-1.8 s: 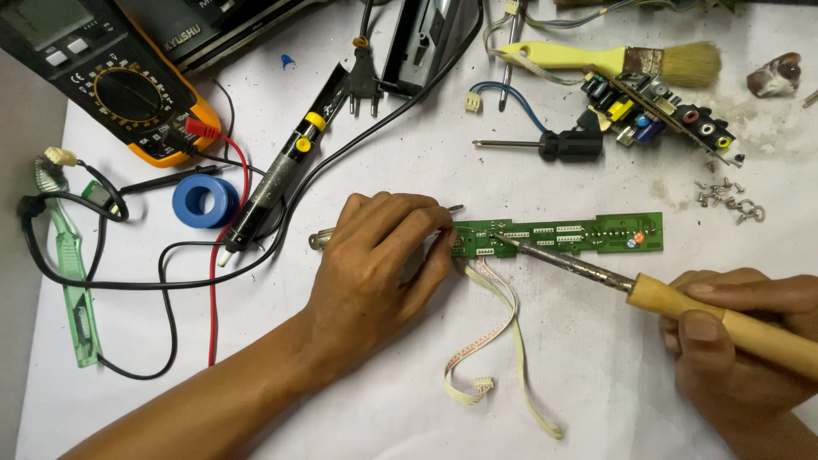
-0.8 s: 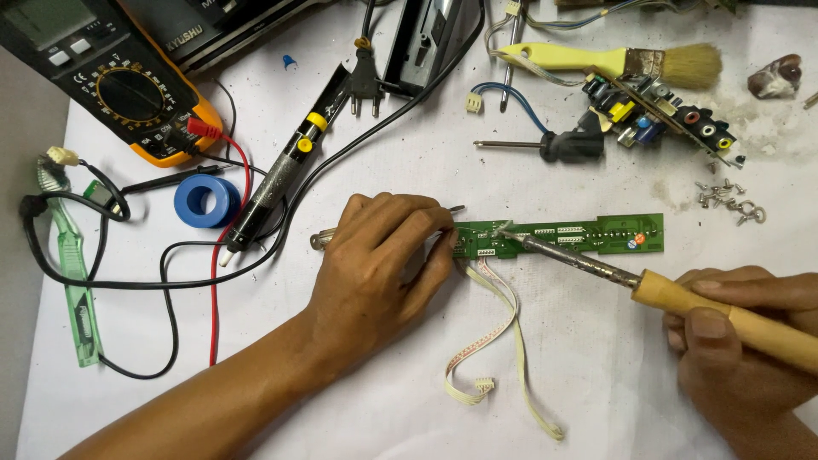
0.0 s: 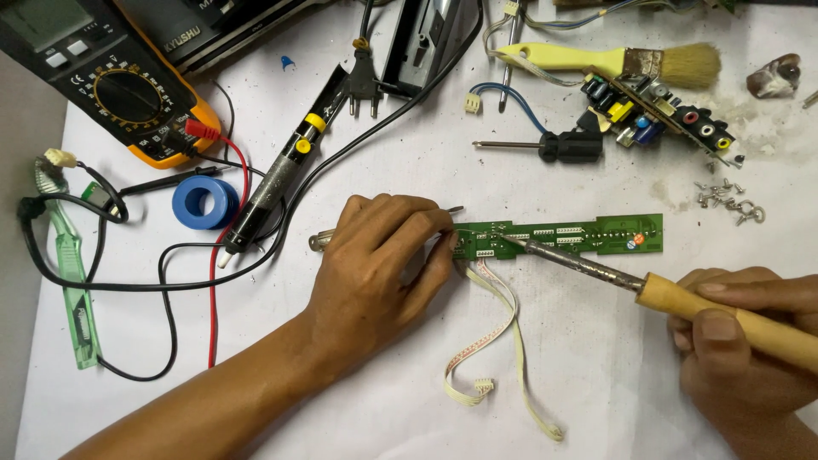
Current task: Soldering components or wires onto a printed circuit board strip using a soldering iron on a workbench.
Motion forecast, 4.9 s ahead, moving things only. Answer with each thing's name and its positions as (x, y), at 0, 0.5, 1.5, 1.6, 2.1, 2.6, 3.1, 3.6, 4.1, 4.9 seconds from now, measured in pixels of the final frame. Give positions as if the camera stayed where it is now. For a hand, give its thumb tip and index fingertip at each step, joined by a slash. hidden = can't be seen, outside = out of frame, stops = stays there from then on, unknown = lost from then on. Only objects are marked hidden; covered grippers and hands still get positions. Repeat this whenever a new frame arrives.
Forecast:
soldering iron with wooden handle: (661, 294) (660, 293) (665, 290) (665, 291) (678, 291) outside outside outside outside outside
left hand: (454, 233)/(448, 229) (452, 233)/(447, 229) (458, 238)/(452, 237) (458, 237)/(453, 235) (458, 238)/(453, 233) (620, 141)/(609, 139) (719, 8)/(750, 20) (734, 20)/(767, 35) (738, 25)/(765, 37) (745, 31)/(766, 38)
right hand: (715, 306)/(717, 296) (713, 310)/(716, 297) (723, 295)/(715, 293) (720, 293)/(712, 294) (748, 301)/(739, 297) outside outside outside outside outside

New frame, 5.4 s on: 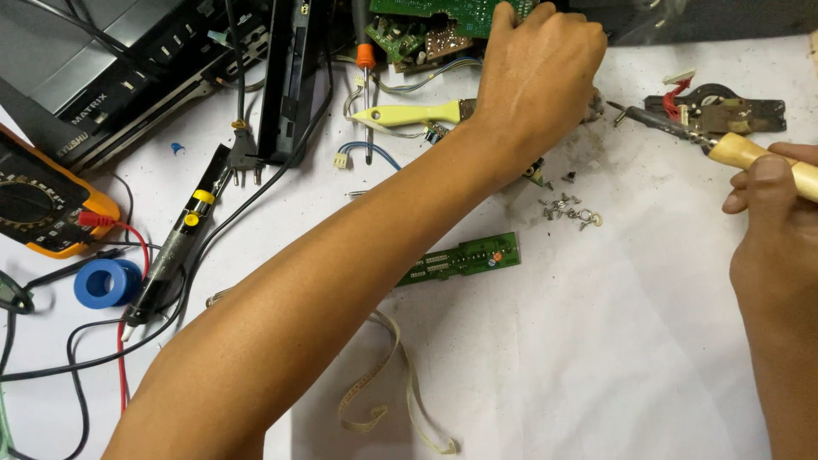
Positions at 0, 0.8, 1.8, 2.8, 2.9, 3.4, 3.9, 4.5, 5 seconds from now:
soldering iron with wooden handle: (730, 149) (735, 152) (734, 154) (721, 218) (719, 224) (542, 265) (542, 286) (535, 291) (529, 295)
thin solder wire: hidden hidden hidden (410, 204) (372, 248) (324, 281) (334, 283) stops
left hand: (549, 74)/(565, 84) (546, 74)/(558, 82) (566, 81)/(562, 82) (386, 202)/(386, 208) (343, 247)/(344, 246) (307, 284)/(303, 282) (319, 288)/(311, 286) (326, 286)/(319, 286) (324, 284)/(318, 285)

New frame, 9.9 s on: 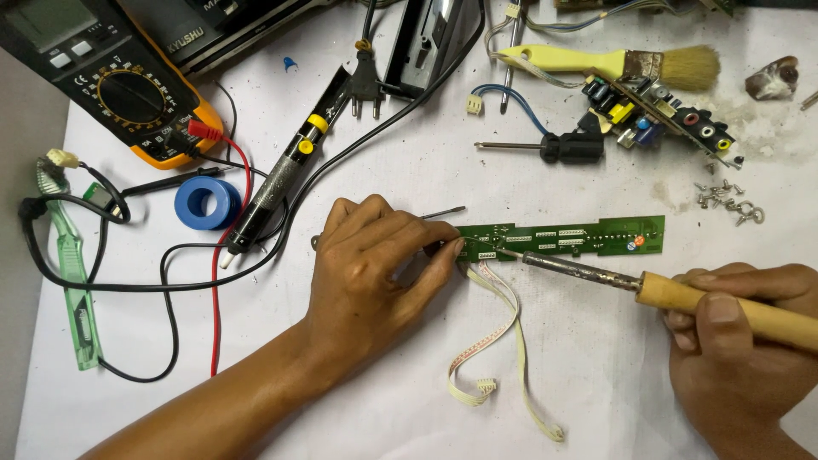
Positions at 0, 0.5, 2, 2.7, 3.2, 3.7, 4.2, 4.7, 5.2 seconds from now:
soldering iron with wooden handle: (658, 290) (658, 291) (762, 261) outside outside (807, 249) (781, 260) (761, 258) (689, 278)
thin solder wire: (478, 241) (478, 242) (458, 245) (463, 259) (464, 264) (460, 261) (464, 257) (460, 258) (466, 244)
left hand: (459, 240)/(454, 240) (459, 240)/(454, 240) (441, 244)/(437, 244) (432, 258)/(438, 251) (432, 266)/(439, 250) (431, 267)/(449, 236) (432, 263)/(452, 229) (434, 263)/(451, 236) (448, 245)/(446, 238)
right hand: (718, 288)/(718, 299) (718, 289)/(715, 301) outside/(800, 269) outside outside outside outside (798, 278)/(792, 273) (744, 288)/(722, 317)

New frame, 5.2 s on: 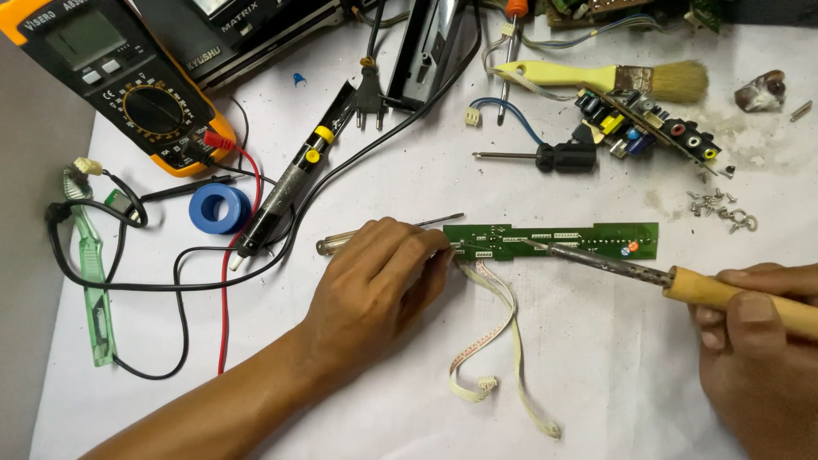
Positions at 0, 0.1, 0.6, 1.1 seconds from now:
soldering iron with wooden handle: (686, 286) (679, 285) (664, 281) (659, 278)
thin solder wire: (464, 250) (462, 250) (449, 244) (447, 241)
left hand: (448, 250)/(445, 244) (445, 248)/(441, 242) (439, 249)/(428, 249) (432, 244)/(418, 254)
right hand: (741, 296)/(719, 325) (730, 287)/(716, 315) (740, 290)/(713, 291) (735, 285)/(718, 278)

